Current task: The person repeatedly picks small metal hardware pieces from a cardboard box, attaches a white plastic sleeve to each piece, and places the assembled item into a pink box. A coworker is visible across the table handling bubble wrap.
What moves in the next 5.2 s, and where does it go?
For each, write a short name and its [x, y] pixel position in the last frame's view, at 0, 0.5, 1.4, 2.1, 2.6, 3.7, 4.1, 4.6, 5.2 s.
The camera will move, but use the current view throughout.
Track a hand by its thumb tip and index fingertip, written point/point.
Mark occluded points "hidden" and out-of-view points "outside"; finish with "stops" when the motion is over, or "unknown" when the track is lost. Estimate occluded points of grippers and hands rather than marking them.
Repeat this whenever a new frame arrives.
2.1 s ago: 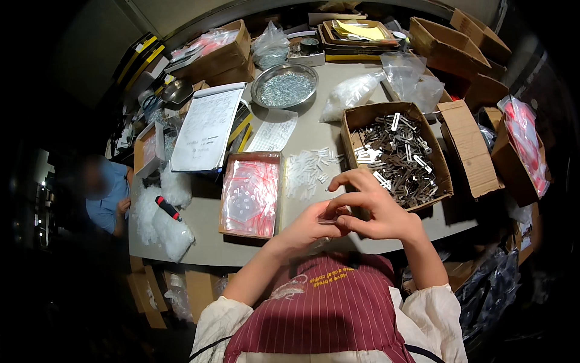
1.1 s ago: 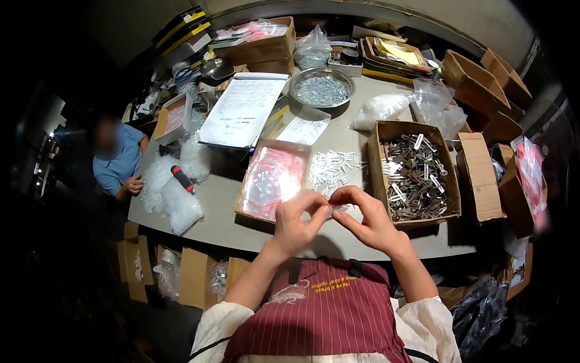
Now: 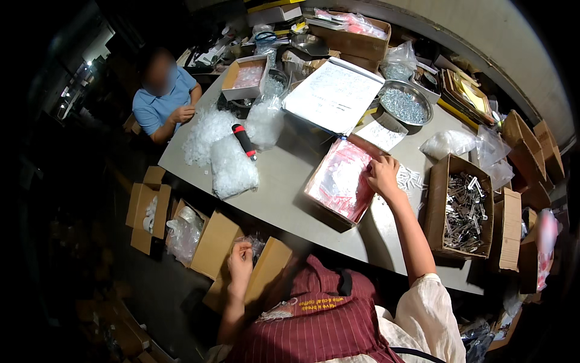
small clear zip bag: hidden [344, 216] [348, 241] [347, 249] [362, 242] [401, 223] [388, 217] [400, 220] [399, 220]
white plastic sleeves: hidden hidden hidden [397, 218] [408, 201] hidden hidden hidden hidden
left hand: [249, 247]/[248, 244] [333, 228]/[340, 209] [347, 245]/[341, 239] [350, 251]/[351, 241] [368, 245]/[369, 235] [407, 231]/[405, 221] [397, 223]/[393, 217] [408, 225]/[404, 218] [404, 225]/[401, 219]
right hand: [366, 171]/[372, 165] [357, 228]/[347, 218] [367, 257]/[360, 237] [394, 224]/[396, 218] [405, 209]/[405, 210] [448, 211]/[448, 199] [443, 193]/[444, 189] [433, 196]/[433, 197] [433, 192]/[437, 191]

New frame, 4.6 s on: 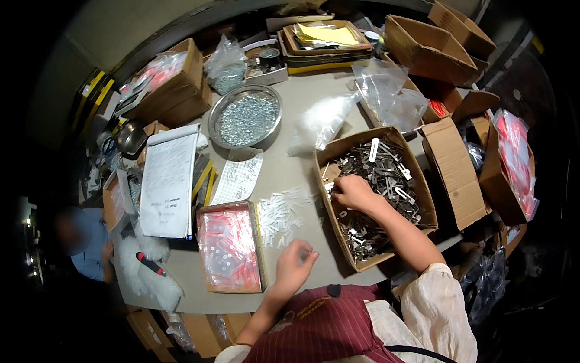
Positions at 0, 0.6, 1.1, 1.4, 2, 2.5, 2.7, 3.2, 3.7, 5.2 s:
small clear zip bag: [304, 255] [303, 255] [303, 264] [289, 281] [269, 281] [264, 288] [266, 294] [256, 296] [202, 310] hidden
slotted metal brackets: hidden hidden hidden [289, 269] [269, 283] hidden hidden hidden hidden hidden
left hand: [315, 254]/[308, 250] [312, 257]/[304, 254] [309, 264]/[300, 258] [298, 282]/[292, 273] [279, 282]/[272, 267] [259, 285]/[256, 281] [261, 290]/[258, 287] [242, 290]/[244, 286] [188, 308]/[192, 301] [242, 265]/[235, 254]
right hand: [335, 192]/[339, 190] [335, 184]/[342, 177] [315, 262]/[317, 258] [299, 299]/[286, 290] [279, 286]/[266, 287] [272, 288]/[269, 283] [270, 292]/[268, 286] [270, 293]/[274, 290] [250, 258]/[238, 246] [248, 237]/[248, 239]

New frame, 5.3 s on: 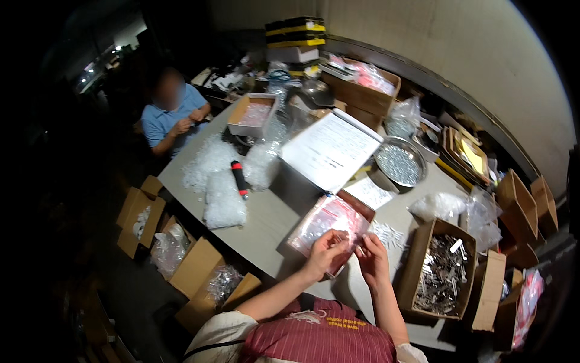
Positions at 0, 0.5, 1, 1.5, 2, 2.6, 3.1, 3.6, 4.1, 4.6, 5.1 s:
small clear zip bag: [353, 240] [343, 263] [356, 269] [353, 290] [353, 288] [358, 290] [370, 295] [362, 288] [371, 287] [389, 269] [383, 284]
slotted metal brackets: hidden hidden hidden hidden hidden hidden hidden hidden [442, 272] [413, 273] [401, 268]
white plastic sleeves: hidden hidden hidden hidden [380, 262] [384, 292] hidden hidden hidden hidden hidden
left hand: [347, 243]/[346, 237] [336, 249]/[339, 247] [353, 272]/[349, 267] [350, 286]/[357, 276] [357, 290]/[359, 281] [363, 295]/[364, 288] [374, 305]/[378, 292] [367, 295]/[368, 286] [378, 292]/[379, 283] [400, 277]/[405, 268] [398, 279]/[401, 278]
right hand: [366, 238]/[363, 235] [347, 278]/[348, 277] [366, 279]/[369, 268] [359, 304]/[355, 290] [369, 273]/[379, 270] [381, 292]/[386, 290] [437, 266]/[439, 262] [433, 264]/[434, 260] [443, 269]/[438, 272] [422, 279]/[418, 278] [406, 295]/[406, 287]

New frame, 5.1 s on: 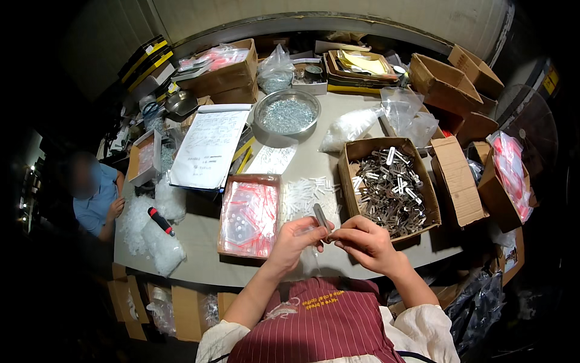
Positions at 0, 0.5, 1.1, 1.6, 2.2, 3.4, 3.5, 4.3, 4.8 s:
small clear zip bag: [313, 243] [317, 238] [320, 244] [326, 226] [313, 238] hidden hidden hidden hidden
small clear zip bag: hidden hidden hidden hidden hidden [258, 198] [259, 188] [248, 245] [257, 265]
slotted metal brackets: [321, 219] [324, 220] [319, 245] [326, 226] [314, 243] hidden hidden hidden hidden
left hand: [323, 231]/[330, 226] [328, 236]/[320, 209] [334, 249]/[332, 216] [318, 242]/[313, 210] [308, 229]/[307, 229] [202, 290]/[202, 286] [214, 266]/[212, 259] [250, 241]/[255, 237] [256, 262]/[259, 252]
right hand: [345, 241]/[338, 234] [326, 236]/[326, 232] [345, 241]/[331, 233] [348, 236]/[334, 225] [322, 231]/[323, 219] [258, 194]/[259, 193] [264, 192]/[260, 187] [336, 212]/[339, 204] [326, 235]/[324, 218]

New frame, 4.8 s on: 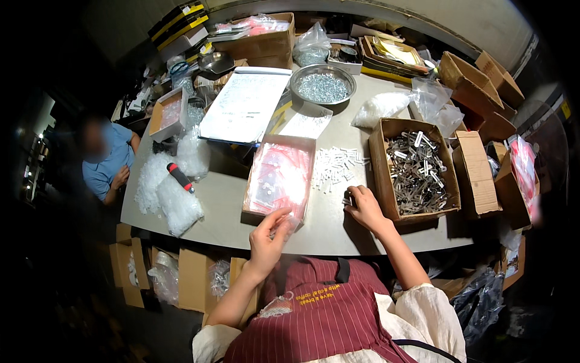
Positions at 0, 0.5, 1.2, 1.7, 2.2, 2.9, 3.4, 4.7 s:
small clear zip bag: [285, 226] [290, 227] [346, 223] [353, 223] [351, 224] [359, 213] [364, 201] [355, 214]
slotted metal brackets: hidden hidden hidden hidden hidden [420, 170] [379, 194] [356, 213]
white plastic sleeves: [347, 201] [341, 209] [349, 219] hidden hidden hidden hidden hidden
left hand: [285, 223]/[289, 213] [300, 220]/[292, 222] [342, 227]/[344, 213] [349, 227]/[357, 208] [363, 231]/[360, 217] [372, 217]/[369, 206] [373, 201]/[369, 189] [359, 216]/[357, 205]
right hand: [350, 207]/[350, 190] [344, 212]/[348, 209] [361, 226]/[357, 215] [371, 248]/[353, 233] [391, 165]/[399, 152] [419, 167]/[416, 170] [391, 187]/[387, 189] [364, 214]/[366, 215]

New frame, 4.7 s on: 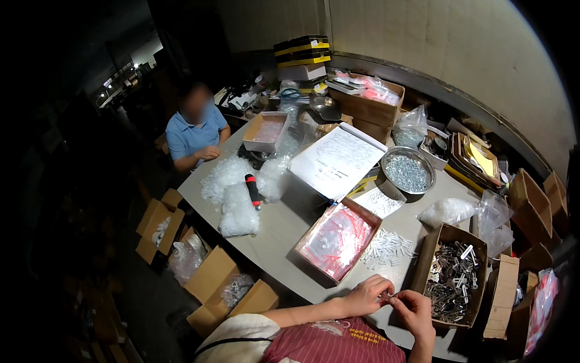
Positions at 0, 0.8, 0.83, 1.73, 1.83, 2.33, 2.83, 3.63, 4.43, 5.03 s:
small clear zip bag: [384, 297] [395, 292] [397, 291] [370, 300] [358, 289] [270, 259] [241, 278] hidden hidden hidden
small clear zip bag: hidden hidden hidden hidden hidden hidden [344, 240] [331, 291] [333, 300] [350, 298]
slotted metal brackets: [385, 297] [387, 295] [388, 293] [365, 302] [350, 295] [273, 269] hidden hidden hidden hidden
left hand: [387, 300]/[390, 291] [388, 300]/[395, 290] [388, 298]/[394, 289] [367, 288]/[366, 285] [354, 275]/[353, 275] [258, 244]/[261, 244] [237, 277]/[234, 271] [325, 280]/[329, 274] [333, 303]/[334, 293] [357, 307]/[362, 289]
right hand: [392, 301]/[393, 301] [404, 294]/[407, 290] [404, 293]/[407, 290] [375, 296]/[377, 295] [375, 293]/[377, 293] [340, 245]/[345, 227] [351, 239]/[349, 237] [337, 299]/[337, 287] [344, 319]/[341, 298] [397, 266]/[400, 258]

